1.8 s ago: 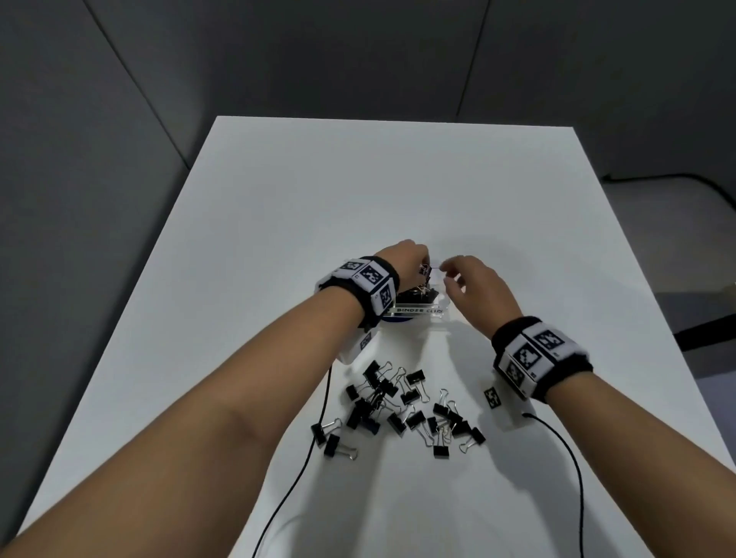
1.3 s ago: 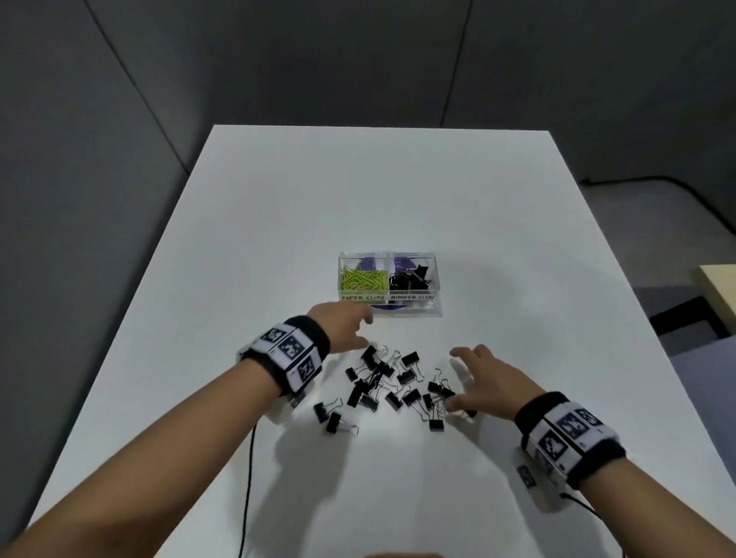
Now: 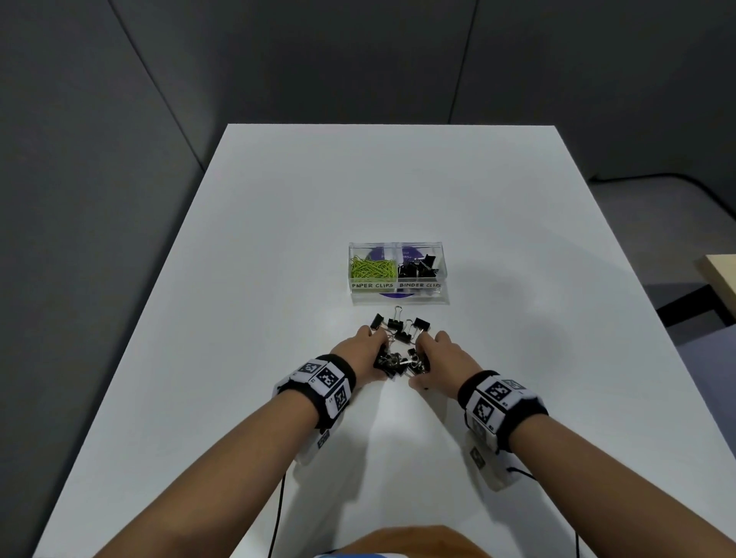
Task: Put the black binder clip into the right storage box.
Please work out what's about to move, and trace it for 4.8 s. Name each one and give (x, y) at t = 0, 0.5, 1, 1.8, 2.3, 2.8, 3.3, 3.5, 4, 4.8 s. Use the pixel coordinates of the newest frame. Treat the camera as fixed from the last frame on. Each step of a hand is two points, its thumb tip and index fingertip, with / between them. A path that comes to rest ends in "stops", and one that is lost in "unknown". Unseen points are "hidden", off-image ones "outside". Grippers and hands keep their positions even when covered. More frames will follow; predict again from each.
black binder clip: hidden hidden (370, 348) (390, 239) hidden hidden hidden hidden hidden hidden
left hand: (385, 376)/(382, 347) (375, 364)/(385, 341) (372, 352)/(385, 340) (392, 241)/(400, 237) (420, 262)/(428, 258) (380, 323)/(383, 316) (377, 337)/(378, 325) (375, 337)/(370, 335) (392, 358)/(377, 338) (366, 328)/(367, 329)
right hand: (411, 380)/(422, 356) (413, 370)/(417, 346) (424, 355)/(424, 353) (425, 248)/(425, 243) (441, 312)/(431, 306) (422, 330)/(410, 317) (438, 334)/(441, 333) (437, 317)/(438, 317) (416, 326)/(413, 320) (431, 323)/(423, 326)

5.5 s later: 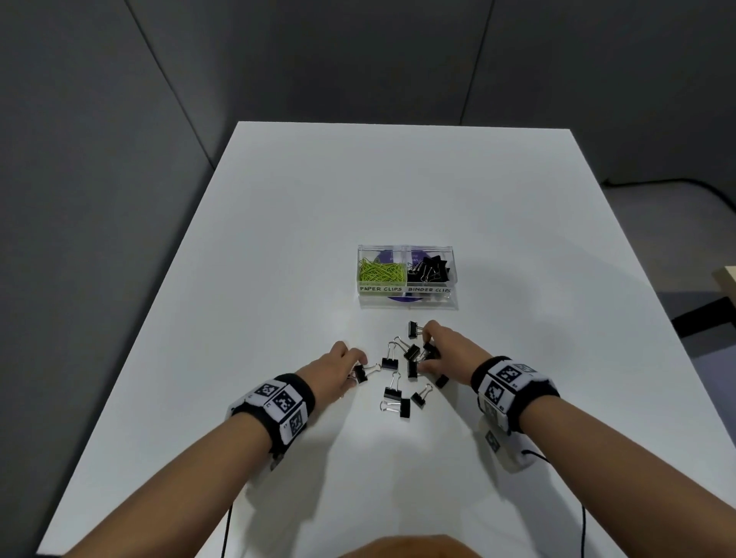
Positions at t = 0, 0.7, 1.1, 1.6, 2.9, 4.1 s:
black binder clip: (413, 329) (413, 329) (413, 329) (419, 317) (420, 313) hidden
black binder clip: hidden hidden hidden hidden (436, 342) (423, 316)
left hand: (354, 377)/(363, 358) (382, 379)/(369, 359) (385, 362)/(377, 347) (380, 316)/(376, 318) (419, 302)/(425, 303) (406, 353)/(392, 331)
right hand: (417, 366)/(426, 345) (445, 344)/(449, 346) (408, 363)/(417, 332) (424, 330)/(434, 335) (435, 326)/(427, 320) (417, 326)/(425, 311)

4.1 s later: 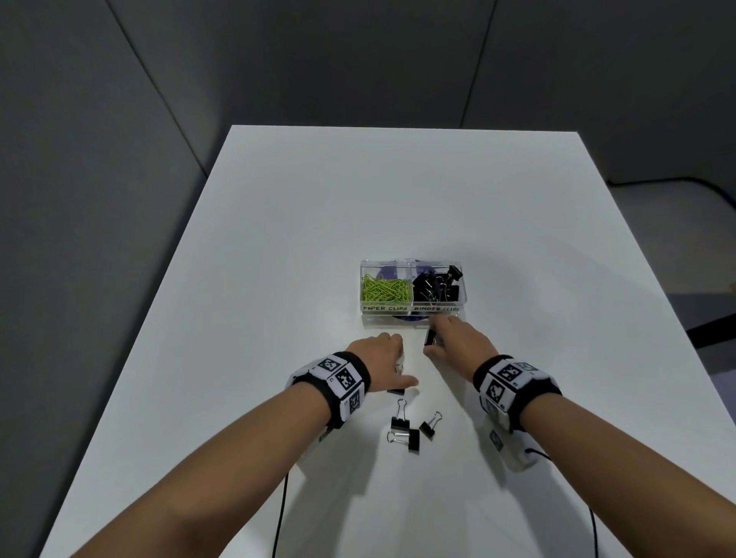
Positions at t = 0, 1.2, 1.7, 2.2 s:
black binder clip: (414, 439) (414, 439) (412, 442) (442, 422)
black binder clip: (428, 429) (443, 428) hidden hidden
left hand: (413, 378)/(397, 352) (373, 379)/(379, 364) (411, 408)/(384, 410) (389, 391)/(393, 388)
right hand: (424, 347)/(432, 331) (438, 430)/(443, 421) (408, 430)/(419, 416) (436, 423)/(441, 418)

